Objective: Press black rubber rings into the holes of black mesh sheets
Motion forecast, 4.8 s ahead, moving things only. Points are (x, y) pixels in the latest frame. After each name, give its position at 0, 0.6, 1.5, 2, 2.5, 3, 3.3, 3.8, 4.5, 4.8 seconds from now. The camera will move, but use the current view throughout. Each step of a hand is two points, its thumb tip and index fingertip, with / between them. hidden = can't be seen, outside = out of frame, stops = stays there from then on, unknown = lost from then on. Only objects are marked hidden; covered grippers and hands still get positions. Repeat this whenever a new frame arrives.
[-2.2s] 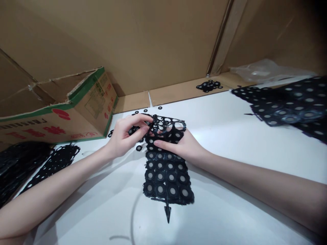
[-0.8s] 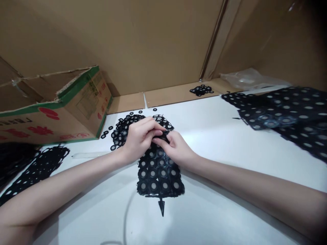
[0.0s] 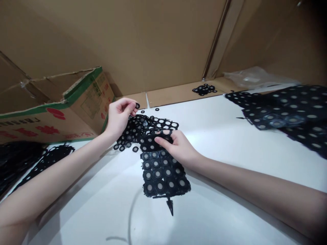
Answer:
black perforated rubber sheet: (164, 162) (164, 164) (162, 159) (158, 155) (157, 156) (158, 155) (157, 154) (156, 155) (155, 150) (158, 151)
left hand: (137, 102)/(138, 106) (151, 117)/(154, 121) (151, 141)/(153, 132) (151, 140)/(152, 136) (145, 140)/(150, 141) (151, 137)/(152, 131) (150, 136)/(151, 136) (148, 133)/(148, 134) (144, 123)/(143, 124) (148, 125)/(146, 127)
right hand: (155, 138)/(153, 142) (154, 139)/(152, 141) (154, 136)/(157, 136) (151, 139)/(160, 140) (149, 145)/(156, 141) (151, 142)/(153, 140) (149, 142)/(150, 141) (148, 140)/(151, 144) (148, 137)/(148, 134) (150, 136)/(151, 135)

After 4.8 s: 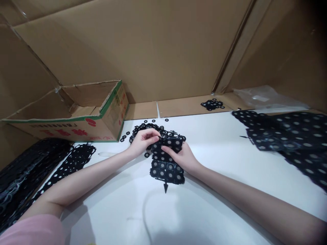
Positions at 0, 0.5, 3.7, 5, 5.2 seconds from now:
left hand: (161, 138)/(159, 139) (156, 131)/(155, 132) unknown
right hand: (162, 146)/(162, 145) (161, 148)/(161, 146) (160, 147)/(160, 146) (164, 143)/(160, 146) (166, 138)/(163, 141)

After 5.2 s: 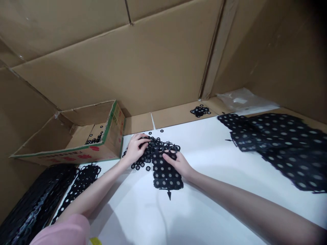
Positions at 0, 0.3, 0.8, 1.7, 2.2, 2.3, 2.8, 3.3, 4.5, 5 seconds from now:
left hand: (149, 143)/(152, 141) (161, 163)/(164, 154) (156, 156)/(160, 157) (161, 156)/(165, 156) (161, 152)/(164, 156) (162, 152)/(163, 156) (162, 152)/(163, 155) (162, 153)/(164, 155) (158, 145)/(159, 148) (147, 141)/(148, 140)
right hand: (162, 154)/(161, 156) (164, 154)/(164, 158) (159, 160)/(162, 159) (158, 164)/(158, 162) (159, 162)/(158, 162) (159, 163)/(158, 162) (160, 163)/(158, 163) (161, 163)/(158, 161) (161, 163)/(159, 159) (162, 159)/(159, 156)

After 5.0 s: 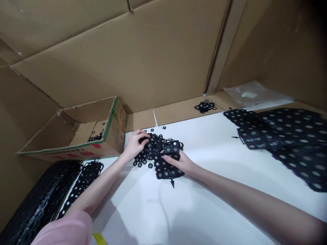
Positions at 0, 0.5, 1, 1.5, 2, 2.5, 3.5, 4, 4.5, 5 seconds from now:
left hand: (149, 138)/(150, 137) (168, 154)/(171, 149) (171, 149)/(174, 154) (163, 138)/(165, 141) (151, 136)/(153, 137) (163, 154)/(164, 148) (162, 151)/(162, 154) (164, 151)/(166, 147) (162, 145)/(163, 151) (161, 150)/(164, 149)
right hand: (164, 157)/(161, 153) (162, 158)/(162, 158) (163, 157)/(178, 164) (163, 155)/(170, 163) (166, 151)/(164, 154) (167, 151)/(166, 152) (165, 157)/(168, 157) (165, 156)/(167, 157) stops

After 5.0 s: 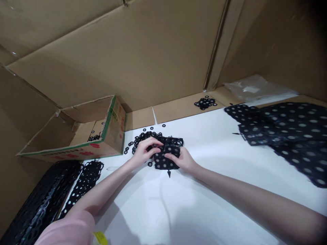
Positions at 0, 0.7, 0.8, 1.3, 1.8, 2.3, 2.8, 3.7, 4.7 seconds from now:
left hand: (160, 148)/(163, 147) (163, 151)/(163, 150) (163, 151)/(163, 151) (160, 144)/(159, 147) (146, 129)/(147, 131) (161, 146)/(168, 143) (172, 147)/(174, 149) (166, 137)/(167, 138) (153, 143)/(157, 137)
right hand: (164, 154)/(166, 153) (164, 155)/(165, 153) (164, 155)/(164, 153) (163, 156)/(164, 154) (163, 154)/(164, 150) (164, 154)/(166, 154) (165, 152)/(175, 158) (164, 152)/(172, 158) (167, 147)/(165, 147)

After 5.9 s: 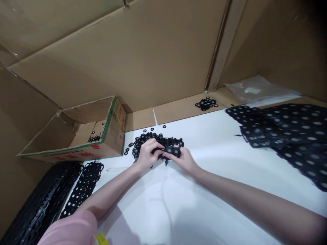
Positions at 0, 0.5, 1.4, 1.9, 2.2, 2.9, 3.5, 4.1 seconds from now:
left hand: (160, 149)/(164, 150) (163, 151)/(166, 149) (158, 150)/(161, 146) (158, 145)/(161, 146) (158, 144)/(161, 146) (162, 152)/(159, 151) (154, 141)/(155, 143) (168, 151)/(173, 145)

